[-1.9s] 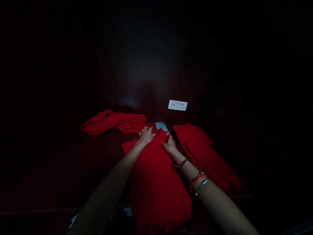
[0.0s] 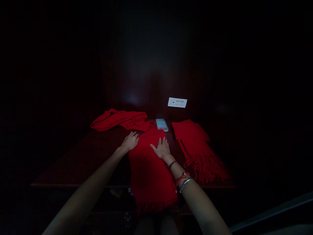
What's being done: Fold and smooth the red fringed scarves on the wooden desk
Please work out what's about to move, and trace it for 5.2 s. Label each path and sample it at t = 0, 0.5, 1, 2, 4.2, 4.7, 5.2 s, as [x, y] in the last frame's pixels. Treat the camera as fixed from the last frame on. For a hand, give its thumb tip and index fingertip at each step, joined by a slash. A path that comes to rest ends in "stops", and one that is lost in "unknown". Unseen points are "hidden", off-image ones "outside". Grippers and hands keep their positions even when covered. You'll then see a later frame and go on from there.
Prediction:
folded red fringed scarf: [152, 166] [154, 164] [154, 165] [165, 166] [192, 143] stops
left hand: [139, 138]/[139, 135] [150, 137]/[152, 133] [137, 143]/[131, 142] [152, 136]/[147, 131] unknown
right hand: [151, 145]/[161, 139] [153, 146]/[163, 139] [162, 143]/[166, 136] [171, 141]/[179, 127] [197, 125]/[204, 120] [190, 126]/[191, 122] [189, 127]/[193, 123]

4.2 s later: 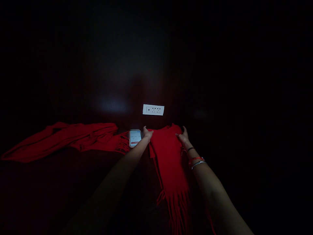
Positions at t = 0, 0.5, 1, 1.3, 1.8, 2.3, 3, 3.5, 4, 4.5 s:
right hand: [176, 135]/[184, 127] [168, 137]/[170, 131] [168, 137]/[173, 132] unknown

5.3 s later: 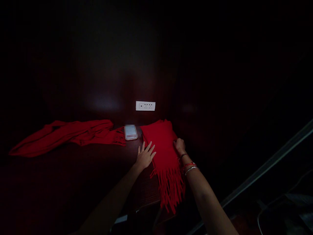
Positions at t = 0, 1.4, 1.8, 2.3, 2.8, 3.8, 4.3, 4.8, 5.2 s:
long red fringed scarf: [56, 135] [56, 135] [56, 135] [56, 135] [56, 135] [142, 115] [132, 131] [115, 162] [126, 153]
left hand: [155, 153]/[155, 146] [152, 151]/[152, 143] [152, 151]/[153, 144] [147, 155]/[148, 147] [54, 152]/[44, 147] [43, 146]/[25, 140] [69, 147]/[63, 138] stops
right hand: [174, 141]/[174, 143] [171, 141]/[171, 141] [169, 143]/[163, 139] [164, 145]/[160, 142] [103, 145]/[101, 146] [150, 99]/[147, 98] [127, 118]/[128, 113] [109, 142]/[111, 136] [133, 118]/[132, 114]

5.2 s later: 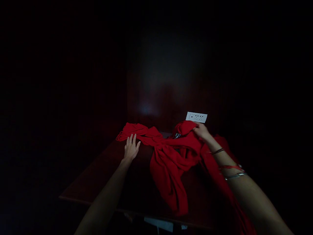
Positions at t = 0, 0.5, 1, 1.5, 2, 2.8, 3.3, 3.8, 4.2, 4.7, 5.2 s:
long red fringed scarf: [174, 160] [180, 171] [181, 160] [181, 160] [181, 160] [174, 177] [170, 168] [166, 158] [169, 160] [171, 161] [181, 162]
crumpled red fringed scarf: [143, 134] [143, 134] [142, 132] [141, 127] [142, 127] [140, 130] stops
left hand: [140, 142]/[136, 135] [141, 143]/[137, 136] [143, 138]/[134, 130] [140, 130]/[134, 124] [140, 131]/[134, 125] [142, 142]/[136, 135] [161, 159]/[163, 154] [143, 145]/[142, 144] [139, 145]/[140, 143] [138, 144]/[139, 141] [121, 141]/[115, 136]
right hand: [192, 128]/[189, 124] [179, 146]/[176, 146] [147, 143]/[155, 131] [143, 133]/[149, 124] [143, 133]/[149, 124] [163, 145]/[164, 140] [189, 145]/[187, 144] unknown

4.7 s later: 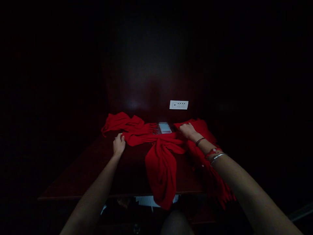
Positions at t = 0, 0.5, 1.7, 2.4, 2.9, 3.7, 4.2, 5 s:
long red fringed scarf: [160, 149] [168, 148] [146, 130] [145, 139] [146, 142] [146, 139] [146, 144] [144, 151]
left hand: [123, 136]/[124, 134] [103, 136]/[97, 131] [127, 143]/[128, 138] [132, 141]/[132, 134] [136, 147]/[140, 143] [134, 142]/[138, 140] [136, 145]/[138, 146] [140, 146]/[141, 145]
right hand: [180, 131]/[180, 132] [206, 127]/[204, 127] [188, 132]/[189, 132] [175, 130]/[170, 130] [158, 141]/[154, 136] [159, 139]/[154, 138] [155, 150]/[158, 151] [151, 146]/[147, 142]

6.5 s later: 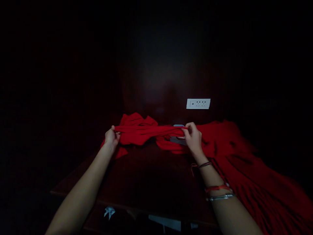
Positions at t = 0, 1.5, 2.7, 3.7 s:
long red fringed scarf: [152, 132] [160, 147] [160, 157] [161, 158]
left hand: [118, 127]/[118, 128] [133, 131]/[134, 133] [153, 140]/[153, 143] [156, 148]/[155, 152]
right hand: [183, 129]/[183, 130] [185, 129]/[182, 132] [166, 137]/[165, 137] [170, 135]/[169, 129]

